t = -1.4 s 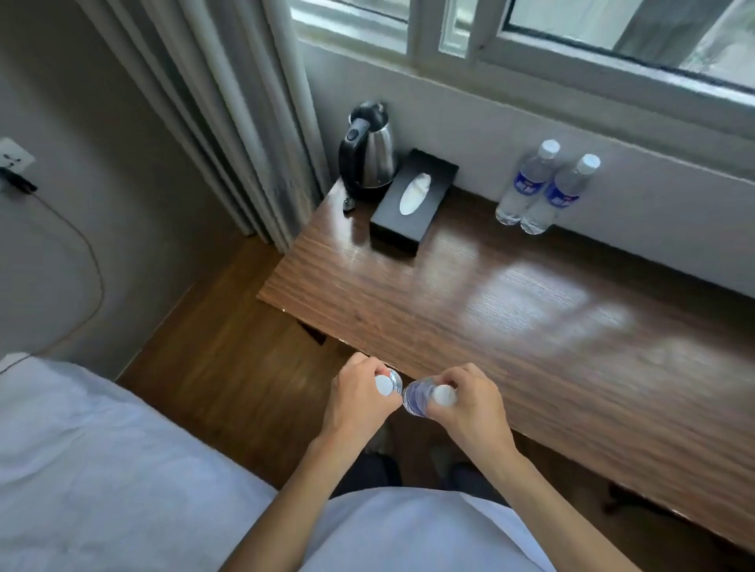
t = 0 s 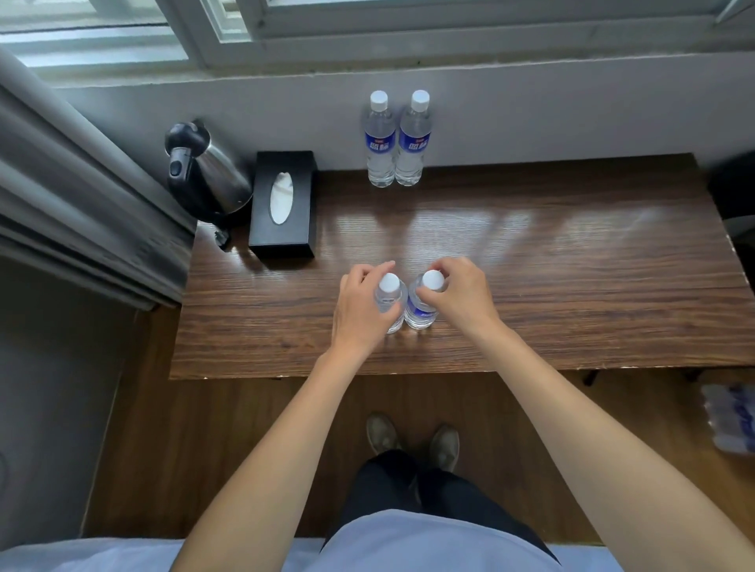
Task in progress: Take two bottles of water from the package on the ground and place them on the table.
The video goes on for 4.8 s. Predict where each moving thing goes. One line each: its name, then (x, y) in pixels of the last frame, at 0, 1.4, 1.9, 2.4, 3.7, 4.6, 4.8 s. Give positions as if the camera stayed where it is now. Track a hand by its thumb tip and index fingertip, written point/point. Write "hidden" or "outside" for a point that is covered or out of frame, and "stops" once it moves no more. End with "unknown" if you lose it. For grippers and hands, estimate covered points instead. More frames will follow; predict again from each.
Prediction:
water bottle with blue label: (390, 302) (381, 297) (381, 296) (383, 294) (386, 213) (383, 165) (383, 162)
water bottle with blue label: (423, 301) (426, 292) (427, 294) (429, 292) (424, 212) (418, 164) (419, 162)
left hand: (401, 300)/(392, 265) (406, 317)/(376, 307) (403, 325)/(376, 307) (402, 321)/(374, 307) (402, 247)/(379, 228) (398, 199)/(378, 181) (398, 197)/(377, 178)
right hand: (419, 290)/(427, 277) (419, 318)/(431, 293) (414, 320)/(435, 298) (404, 322)/(429, 302) (405, 250)/(420, 230) (400, 200)/(415, 175) (399, 197)/(415, 172)

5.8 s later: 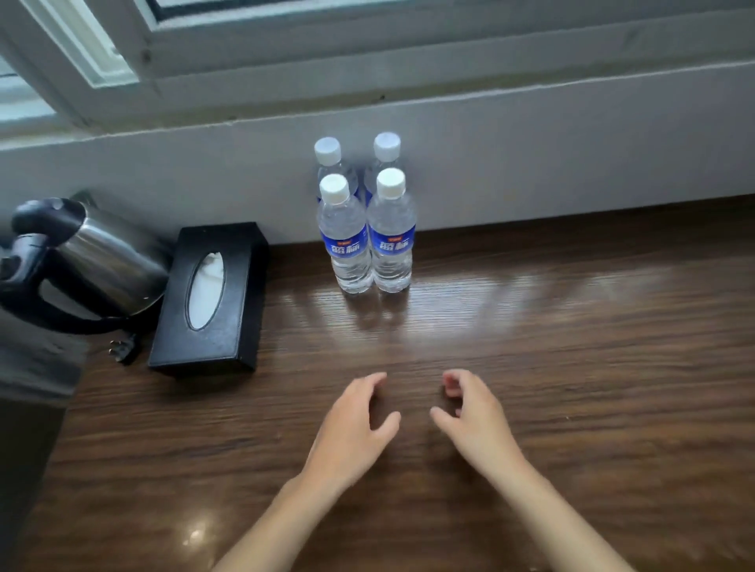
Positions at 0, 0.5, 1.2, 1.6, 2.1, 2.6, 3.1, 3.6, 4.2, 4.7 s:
left hand: (397, 415)/(387, 374) outside outside outside outside outside outside outside outside outside
right hand: (432, 413)/(440, 380) outside outside outside outside outside outside outside outside outside

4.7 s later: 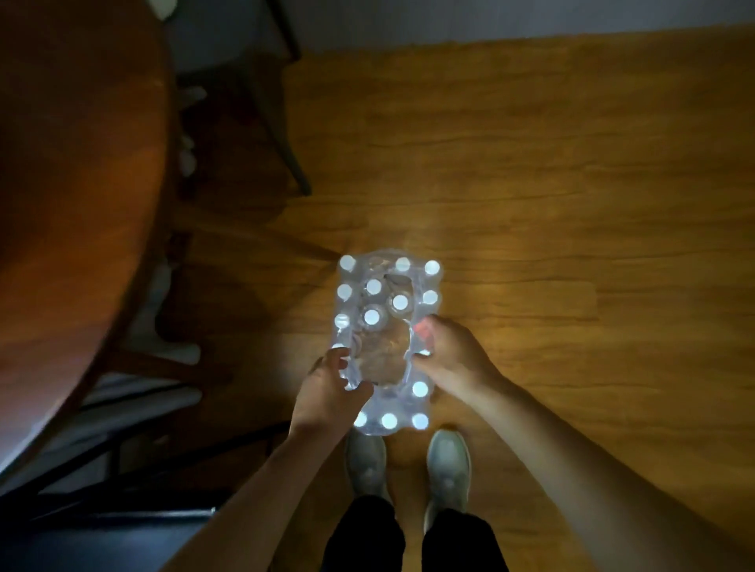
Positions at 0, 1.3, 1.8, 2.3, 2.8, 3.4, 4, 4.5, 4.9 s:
water bottle with blue label: (372, 321) (371, 351) (386, 425) outside hidden hidden hidden hidden hidden
water bottle with blue label: (399, 308) (398, 334) (464, 422) outside hidden hidden hidden hidden hidden
left hand: (369, 382)/(353, 354) (373, 355)/(370, 341) (389, 463)/(377, 425) unknown
right hand: (411, 358)/(412, 330) (396, 334)/(397, 319) (462, 450)/(466, 431) unknown

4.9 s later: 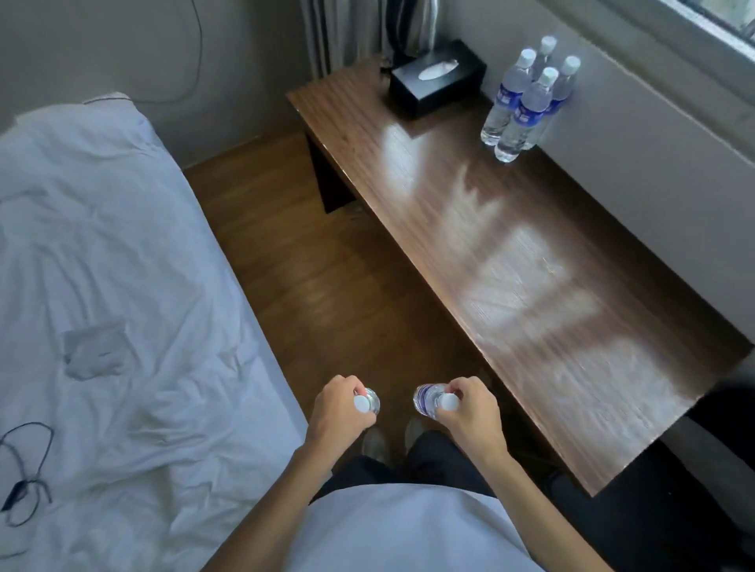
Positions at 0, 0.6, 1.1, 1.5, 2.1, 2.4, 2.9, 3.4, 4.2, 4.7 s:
water bottle with blue label: (367, 402) (325, 283) (323, 191) (345, 136) (391, 122) (398, 124) (402, 128) (399, 151) (404, 167) (407, 166)
water bottle with blue label: (433, 401) (383, 272) (369, 186) (366, 147) (406, 143) (412, 143) (413, 147) (415, 169) (422, 189) (426, 186)
left hand: (377, 412)/(364, 392) (330, 290)/(321, 279) (328, 196)/(321, 181) (347, 141)/(349, 129) (395, 128)/(400, 118) (402, 129)/(408, 118) (407, 132)/(414, 124) (389, 169)/(413, 125) (397, 184)/(401, 169) (395, 187)/(402, 167)
right hand: (433, 406)/(443, 394) (385, 273)/(389, 263) (369, 190)/(374, 182) (365, 153)/(375, 144) (406, 143)/(420, 141) (412, 141)/(425, 141) (412, 142)/(429, 142) (396, 170)/(439, 170) (397, 186)/(427, 193) (404, 185)/(422, 193)

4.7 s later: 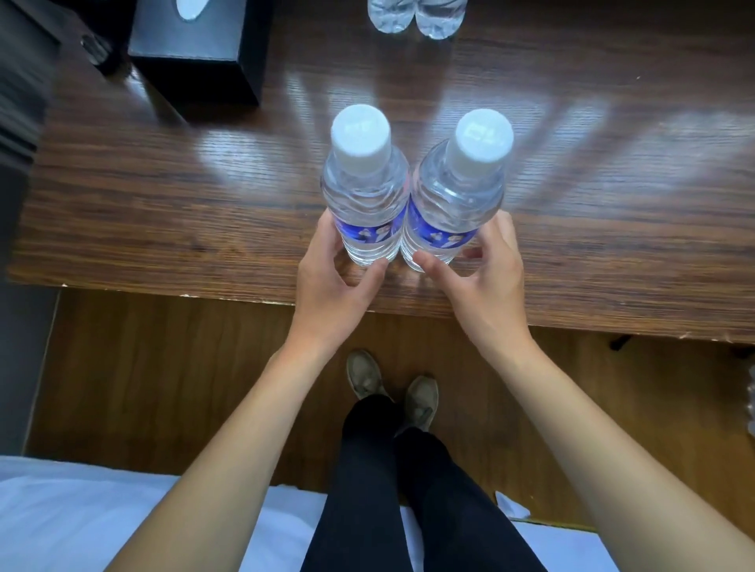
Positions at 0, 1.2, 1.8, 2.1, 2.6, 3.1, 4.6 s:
water bottle with blue label: (367, 203) (363, 199) (361, 200) (355, 201) (359, 195) (363, 195) (374, 66)
water bottle with blue label: (451, 208) (447, 204) (445, 199) (436, 198) (447, 201) (449, 204) (454, 74)
left hand: (389, 258)/(358, 211) (405, 249)/(349, 211) (395, 253)/(342, 212) (394, 254)/(336, 209) (386, 251)/(340, 209) (389, 250)/(344, 214) (404, 157)/(361, 127)
right hand: (415, 246)/(444, 221) (420, 256)/(437, 210) (412, 257)/(436, 214) (404, 260)/(425, 213) (404, 257)/(428, 222) (403, 264)/(453, 224) (406, 161)/(447, 142)

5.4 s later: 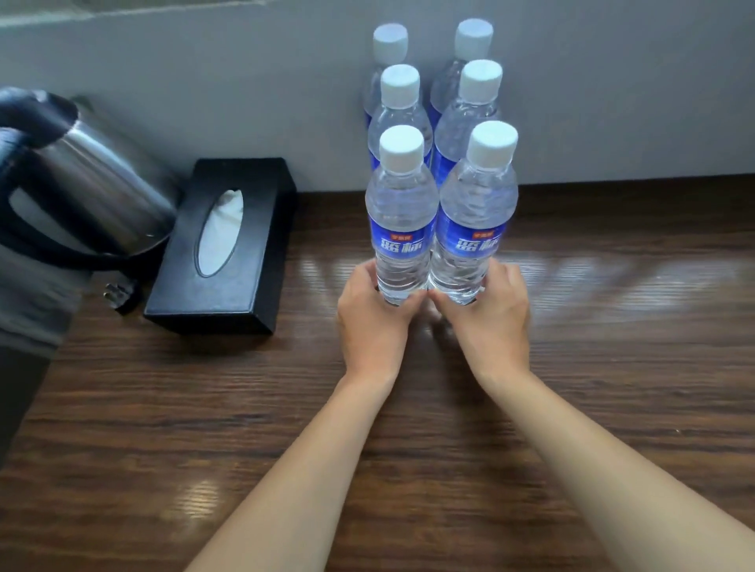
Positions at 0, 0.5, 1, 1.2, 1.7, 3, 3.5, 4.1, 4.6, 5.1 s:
left hand: (428, 293)/(390, 266) (426, 283)/(389, 256) (428, 280)/(388, 252) (428, 291)/(397, 255) (429, 455)/(406, 414) outside outside unknown
right hand: (433, 294)/(467, 279) (431, 280)/(466, 265) (432, 280)/(469, 259) (427, 287)/(470, 262) (510, 467)/(526, 437) unknown

